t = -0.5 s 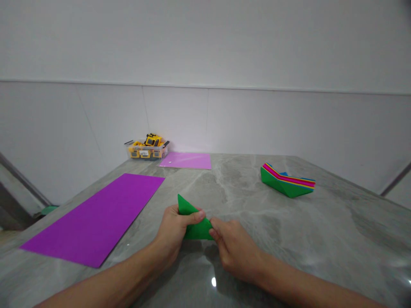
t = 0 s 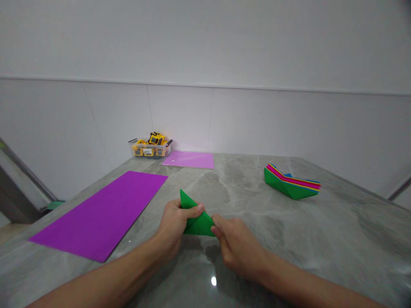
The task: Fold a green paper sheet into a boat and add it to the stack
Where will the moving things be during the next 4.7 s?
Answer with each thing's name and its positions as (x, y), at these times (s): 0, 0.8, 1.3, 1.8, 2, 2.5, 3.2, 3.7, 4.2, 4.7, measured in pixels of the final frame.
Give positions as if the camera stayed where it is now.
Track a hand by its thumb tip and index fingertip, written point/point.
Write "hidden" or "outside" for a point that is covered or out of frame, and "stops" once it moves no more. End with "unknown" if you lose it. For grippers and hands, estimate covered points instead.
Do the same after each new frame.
folded green paper: (196, 220) (203, 218) (195, 220) (193, 217) (194, 219) (205, 211) (205, 246) (202, 225) (207, 223) (208, 222)
left hand: (205, 204)/(198, 210) (212, 211)/(208, 209) (211, 213)/(203, 215) (202, 200)/(193, 205) (195, 193)/(185, 200) (170, 170)/(174, 179) (213, 209)/(204, 229) (214, 211)/(207, 227) (220, 232)/(214, 241) (217, 221)/(205, 240)
right hand: (214, 231)/(212, 237) (218, 226)/(216, 235) (215, 229)/(213, 235) (217, 230)/(214, 237) (219, 230)/(216, 237) (227, 225)/(226, 236) (211, 237)/(217, 250) (214, 226)/(216, 238) (217, 219)/(223, 235) (213, 220)/(219, 236)

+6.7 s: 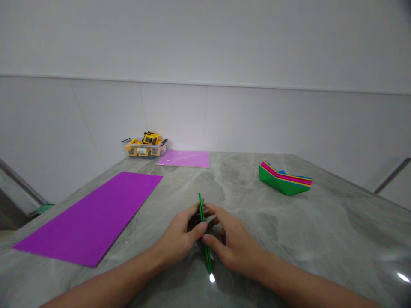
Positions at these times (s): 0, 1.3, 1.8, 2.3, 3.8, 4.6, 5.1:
folded green paper: (205, 234) (205, 236) (204, 236) (209, 235) (203, 237) (211, 228) (211, 229)
left hand: (210, 224)/(217, 208) (202, 231)/(220, 221) (205, 226)/(221, 219) (208, 223)/(216, 201) (211, 220)/(210, 218) (218, 257)/(217, 214) (217, 252)/(207, 231)
right hand: (206, 238)/(201, 207) (216, 233)/(202, 204) (216, 233)/(199, 206) (217, 226)/(208, 194) (203, 283)/(198, 207) (208, 268)/(220, 199) (211, 263)/(217, 209)

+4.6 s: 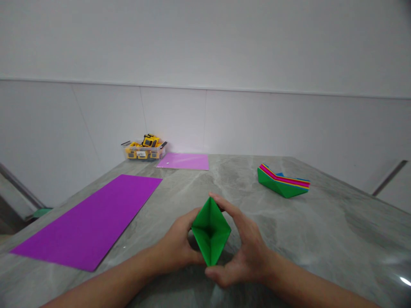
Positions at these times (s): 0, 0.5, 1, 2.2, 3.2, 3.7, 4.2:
folded green paper: (211, 231) (210, 232) (211, 232) (198, 254) (207, 237) (205, 227) (204, 227)
left hand: (217, 260)/(217, 217) (216, 255)/(206, 234) (217, 257)/(210, 231) (199, 213)/(202, 219) outside/(215, 215) (218, 252)/(210, 216) (218, 255)/(207, 215)
right hand: (207, 271)/(219, 201) (210, 265)/(216, 211) (204, 266)/(213, 201) (205, 273)/(202, 257) (205, 262)/(211, 248) (205, 250)/(211, 241) (205, 251)/(211, 238)

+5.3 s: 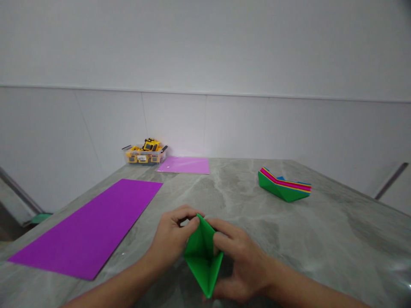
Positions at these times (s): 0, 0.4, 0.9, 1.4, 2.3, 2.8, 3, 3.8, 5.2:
folded green paper: (204, 254) (209, 245) (210, 241) (208, 245) (217, 241) (215, 230) (215, 234) (215, 236) (213, 245)
left hand: (202, 217)/(206, 221) (207, 221)/(209, 231) (207, 222)/(208, 221) (206, 218)/(202, 218) (209, 220)/(201, 234) (210, 225)/(206, 221) (210, 222)/(207, 224) (213, 231)/(211, 233) (221, 245)/(218, 252)
right hand: outside/(214, 262) (209, 274)/(223, 253) (205, 276)/(212, 220) (205, 281)/(204, 219) (206, 257)/(216, 233) (207, 241)/(212, 228) (207, 238)/(213, 230) (209, 234)/(215, 233) (214, 242)/(210, 253)

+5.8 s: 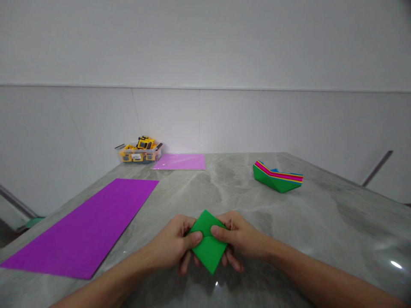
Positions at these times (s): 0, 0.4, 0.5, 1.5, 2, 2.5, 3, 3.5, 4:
folded green paper: (209, 240) (210, 236) (210, 237) (203, 220) (202, 221) (203, 219) (203, 217) (202, 222) (204, 225)
left hand: (213, 235)/(207, 254) (207, 234)/(214, 245) (208, 236)/(215, 248) (207, 221)/(201, 237) (209, 221)/(202, 240) (210, 227)/(204, 248) (208, 220)/(205, 225) (207, 220)/(204, 222) (206, 230)/(201, 233)
right hand: (211, 230)/(213, 254) (215, 223)/(214, 247) (216, 226)/(216, 249) (207, 228)/(203, 239) (202, 227)/(205, 243) (200, 226)/(205, 231) (200, 222)/(206, 228) (203, 225)/(207, 234) (208, 227)/(212, 232)

